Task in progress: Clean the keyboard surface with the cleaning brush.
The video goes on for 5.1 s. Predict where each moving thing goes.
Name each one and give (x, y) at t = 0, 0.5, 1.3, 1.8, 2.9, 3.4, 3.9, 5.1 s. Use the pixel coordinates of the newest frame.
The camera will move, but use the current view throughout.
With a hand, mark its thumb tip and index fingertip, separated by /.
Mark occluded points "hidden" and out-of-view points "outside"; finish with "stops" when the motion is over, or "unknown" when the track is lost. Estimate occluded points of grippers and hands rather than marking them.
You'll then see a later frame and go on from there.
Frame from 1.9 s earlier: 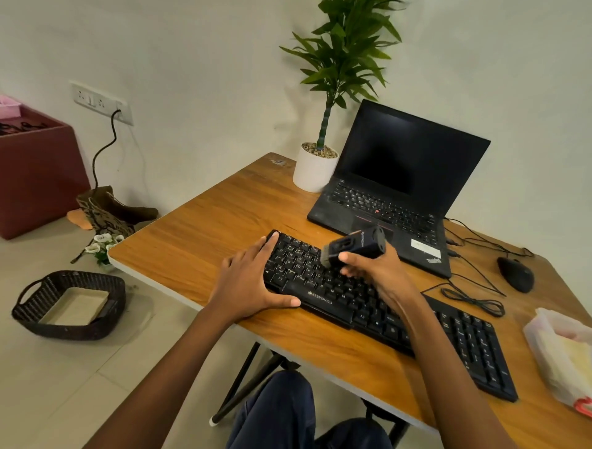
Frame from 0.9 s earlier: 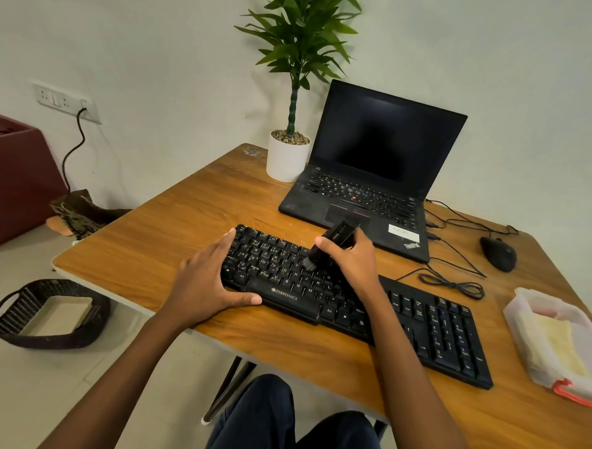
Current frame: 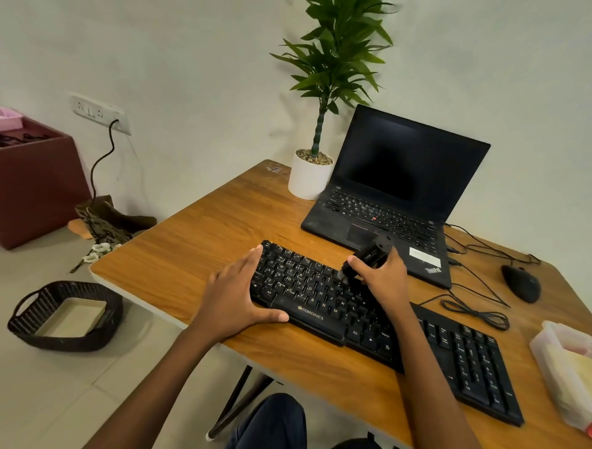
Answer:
black cleaning brush: (366, 258) (352, 254) (347, 250) (339, 246) (332, 246) (332, 246) (383, 261) (322, 244)
right hand: (349, 255)/(366, 249) (342, 259)/(344, 253) (335, 238)/(342, 243) (325, 236)/(332, 239) (319, 234)/(326, 239) (316, 240)/(326, 242) (372, 269)/(370, 254) (315, 255)/(317, 241)

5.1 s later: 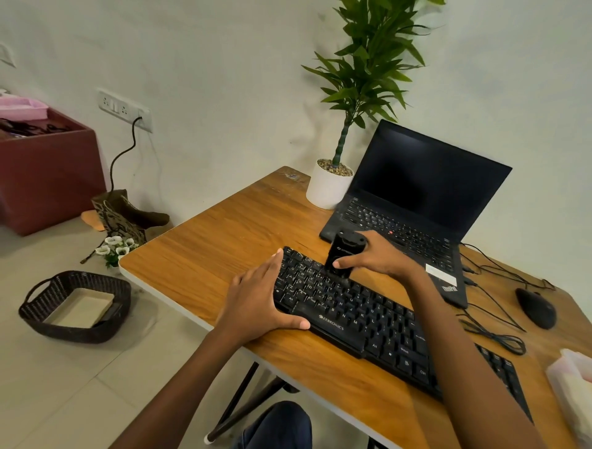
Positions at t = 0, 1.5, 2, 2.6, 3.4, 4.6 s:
black cleaning brush: (344, 255) (327, 240) (327, 238) (313, 233) (303, 224) (297, 232)
right hand: (338, 265)/(339, 251) (318, 248)/(320, 238) (317, 246)/(321, 236) (302, 241)/(306, 227) (289, 233)/(297, 222) (286, 240)/(290, 224)

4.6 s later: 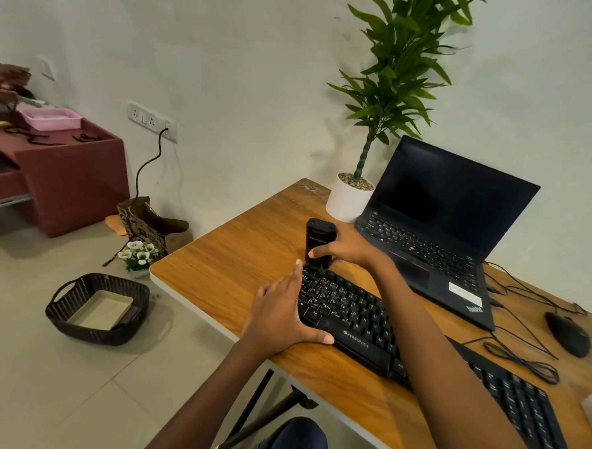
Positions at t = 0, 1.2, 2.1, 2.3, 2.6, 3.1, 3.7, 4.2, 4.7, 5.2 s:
black cleaning brush: (320, 245) (331, 244) (364, 264) (370, 267) (385, 266) (374, 275) (379, 280) (372, 283) stops
right hand: (309, 254)/(313, 238) (320, 249)/(327, 237) (354, 268)/(357, 253) (359, 272)/(362, 259) (371, 272)/(378, 256) (356, 272)/(366, 269) (362, 278)/(373, 279) (353, 282)/(359, 284) (354, 278)/(365, 278) (350, 276)/(361, 279)

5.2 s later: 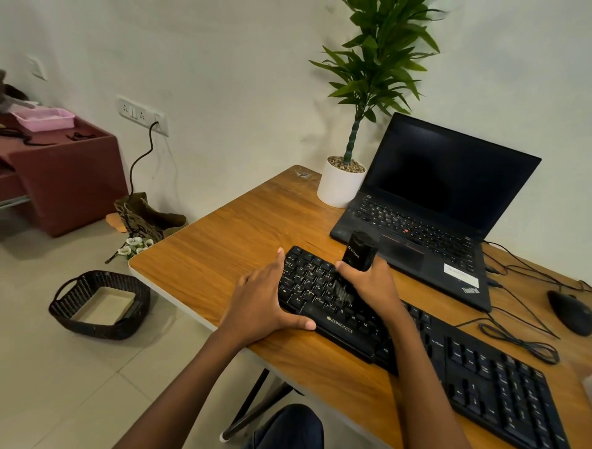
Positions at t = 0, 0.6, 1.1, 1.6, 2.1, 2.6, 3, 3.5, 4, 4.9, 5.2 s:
black cleaning brush: (354, 265) (351, 266) (360, 269) (355, 275) (343, 280) (343, 279) (343, 279) (342, 280) (338, 277) (354, 272) (359, 268)
right hand: (334, 262)/(345, 264) (330, 265)/(340, 266) (340, 267)/(349, 270) (331, 274)/(340, 273) (321, 280)/(326, 277) (321, 279)/(327, 274) (319, 282)/(329, 275) (323, 290)/(332, 271) (325, 294)/(323, 266) (334, 281)/(345, 273) (340, 274)/(350, 274)

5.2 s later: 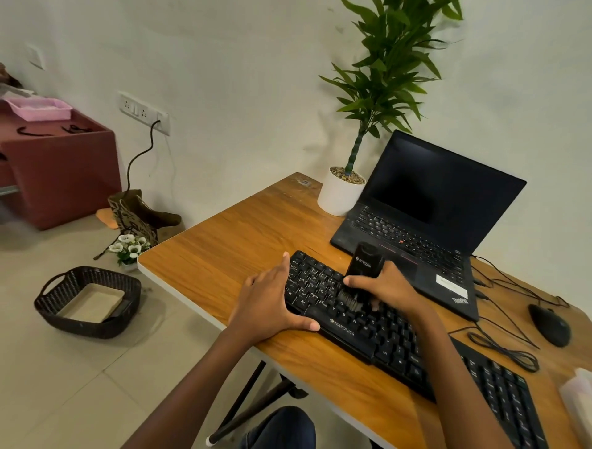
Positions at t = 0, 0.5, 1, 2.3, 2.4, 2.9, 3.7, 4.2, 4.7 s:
black cleaning brush: (361, 274) (361, 269) (351, 264) (349, 263) (352, 260) (345, 258) (347, 263) (343, 258) (345, 274)
right hand: (343, 280)/(352, 280) (345, 269)/(355, 277) (336, 266)/(349, 268) (334, 264)/(344, 271) (336, 261)/(346, 269) (330, 262)/(341, 262) (329, 267)/(339, 268) (328, 259)/(339, 263) (330, 275)/(340, 285)

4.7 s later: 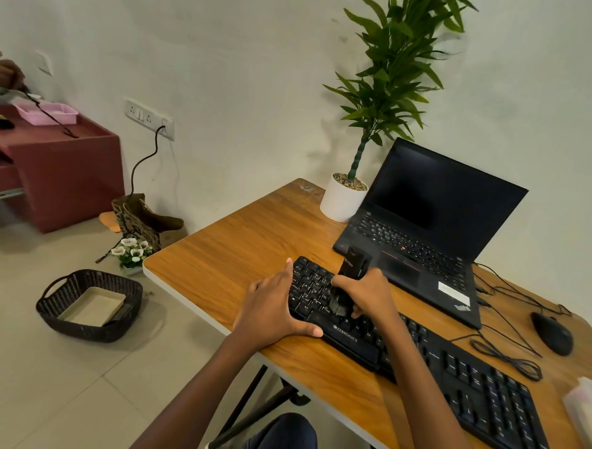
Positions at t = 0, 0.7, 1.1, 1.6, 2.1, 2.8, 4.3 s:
black cleaning brush: (349, 280) (356, 274) (346, 283) (343, 283) (335, 283) (351, 292) (344, 262)
right hand: (333, 280)/(344, 290) (344, 271)/(352, 284) (331, 282)/(340, 294) (328, 283)/(334, 292) (320, 286)/(331, 290) (329, 297)/(341, 285) (329, 268)/(340, 268)

